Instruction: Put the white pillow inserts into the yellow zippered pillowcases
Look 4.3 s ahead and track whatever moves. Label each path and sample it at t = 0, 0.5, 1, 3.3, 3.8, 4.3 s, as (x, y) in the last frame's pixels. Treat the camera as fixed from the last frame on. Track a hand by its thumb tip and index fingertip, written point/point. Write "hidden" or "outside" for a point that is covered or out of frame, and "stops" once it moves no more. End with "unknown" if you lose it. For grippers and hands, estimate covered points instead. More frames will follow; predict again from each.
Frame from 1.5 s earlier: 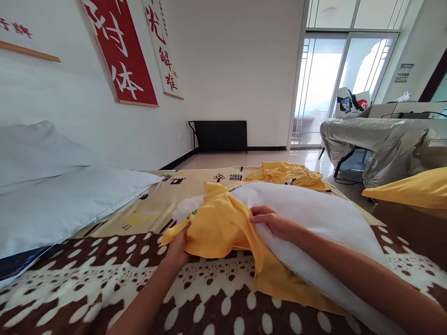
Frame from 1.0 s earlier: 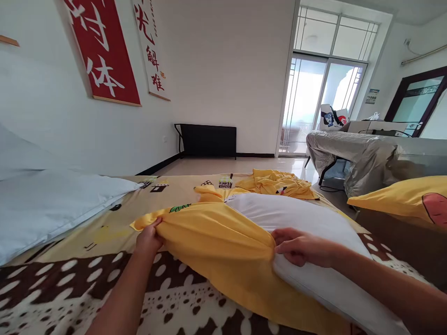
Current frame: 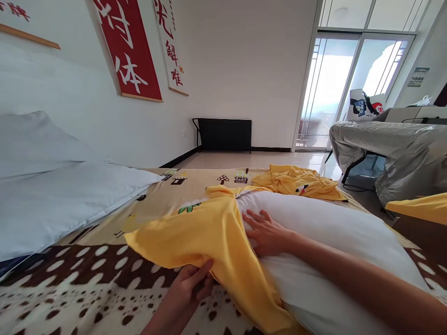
white pillow insert: (328, 242) (336, 251) (344, 250) (340, 248) (339, 245) (363, 247)
yellow pillowcase with rabbit print: (213, 237) (214, 249) (222, 246) (222, 238) (230, 239) (242, 213)
left hand: (220, 262)/(211, 284) (247, 287)/(234, 293) (271, 268)/(267, 282) (155, 250)/(155, 240) unknown
right hand: (249, 256)/(238, 235) (249, 255)/(252, 257) (251, 249)/(249, 245) (260, 259)/(249, 256) (261, 260)/(250, 255) (281, 240)/(269, 228)

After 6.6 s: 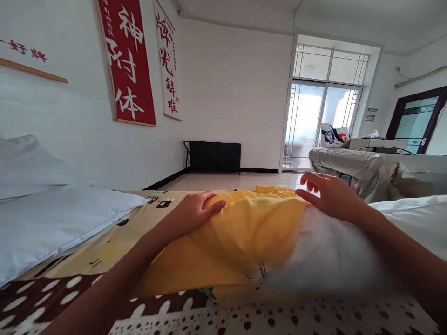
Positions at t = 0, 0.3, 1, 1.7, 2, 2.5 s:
white pillow insert: (332, 247) (332, 244) (344, 247) (358, 244) (377, 236) (343, 237)
yellow pillowcase with rabbit print: (237, 237) (243, 234) (255, 225) (251, 235) (254, 230) (251, 222)
right hand: (298, 191)/(304, 193) (279, 189)/(271, 180) (308, 166)/(305, 169) (316, 232)/(300, 205) (300, 192)/(290, 184) (338, 172)/(330, 167)

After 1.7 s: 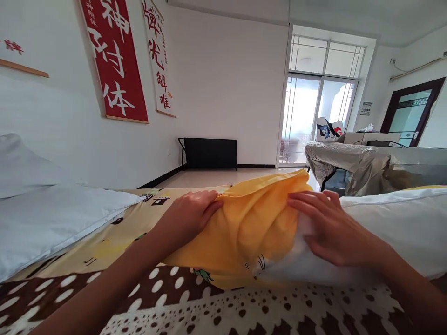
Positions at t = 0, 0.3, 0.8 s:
white pillow insert: (342, 233) (360, 225) (330, 227)
yellow pillowcase with rabbit print: (241, 228) (243, 223) (242, 215)
left hand: (224, 201)/(217, 209) (227, 192)/(220, 203) (206, 196)/(190, 209)
right hand: (304, 223)/(288, 197) (290, 185)/(281, 177) (328, 165)/(321, 160)

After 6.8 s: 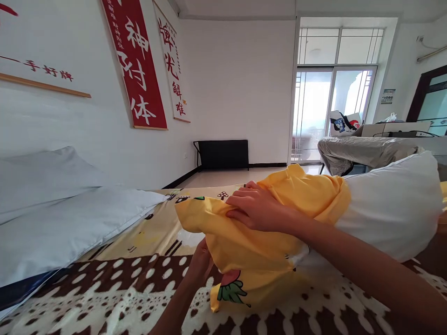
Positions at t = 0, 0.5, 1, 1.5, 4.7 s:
white pillow insert: (363, 214) (364, 212) (370, 213) (371, 205) (313, 239)
yellow pillowcase with rabbit print: (258, 237) (259, 235) (264, 230) (267, 231) (199, 218)
right hand: (228, 213)/(234, 213) (232, 199)/(242, 207) (232, 199)/(241, 202) (242, 200)/(249, 199) (313, 177)/(308, 173)

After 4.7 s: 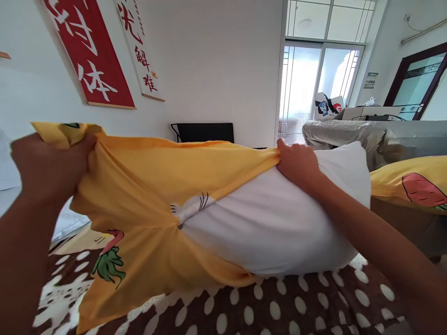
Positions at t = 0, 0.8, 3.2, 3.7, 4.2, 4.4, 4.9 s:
white pillow insert: (279, 219) (282, 225) (295, 230) (295, 235) (211, 245) (209, 254) (216, 240)
yellow pillowcase with rabbit print: (154, 205) (181, 218) (222, 210) (223, 211) (228, 168) (225, 191) (224, 190)
left hand: (92, 138)/(82, 154) (251, 208)/(243, 193) (245, 265)/(248, 246) (244, 226)/(251, 225) (183, 188)/(190, 193) (192, 214)/(187, 197) unknown
right hand: (284, 158)/(280, 154) (251, 182)/(254, 189) (268, 171)/(270, 167) (292, 190)/(297, 196) (268, 197)/(275, 206) (247, 218)/(257, 226) (251, 225)/(247, 195)

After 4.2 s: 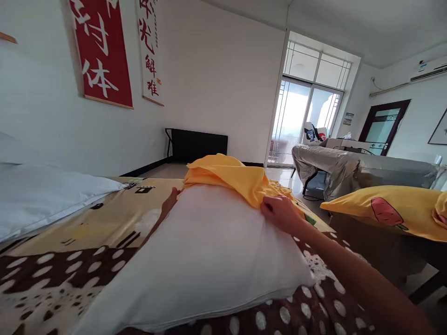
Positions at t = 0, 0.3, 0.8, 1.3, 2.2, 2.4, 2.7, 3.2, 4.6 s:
white pillow insert: (210, 247) (211, 252) (214, 243) (215, 255) (241, 267) (247, 258) (245, 253) (246, 244) (250, 263)
yellow pillowcase with rabbit print: (230, 177) (228, 197) (224, 197) (223, 203) (238, 213) (239, 208) (236, 211) (233, 207) (234, 220)
left hand: (184, 191)/(188, 198) (190, 218)/(185, 202) unknown
right hand: (265, 205)/(271, 214) (246, 223)/(255, 230) (246, 232)/(245, 204) (259, 233)/(255, 231) (293, 244)/(300, 256) (285, 203)/(283, 209) (255, 211)/(255, 214) (258, 203)/(256, 209) (270, 215)/(275, 221)

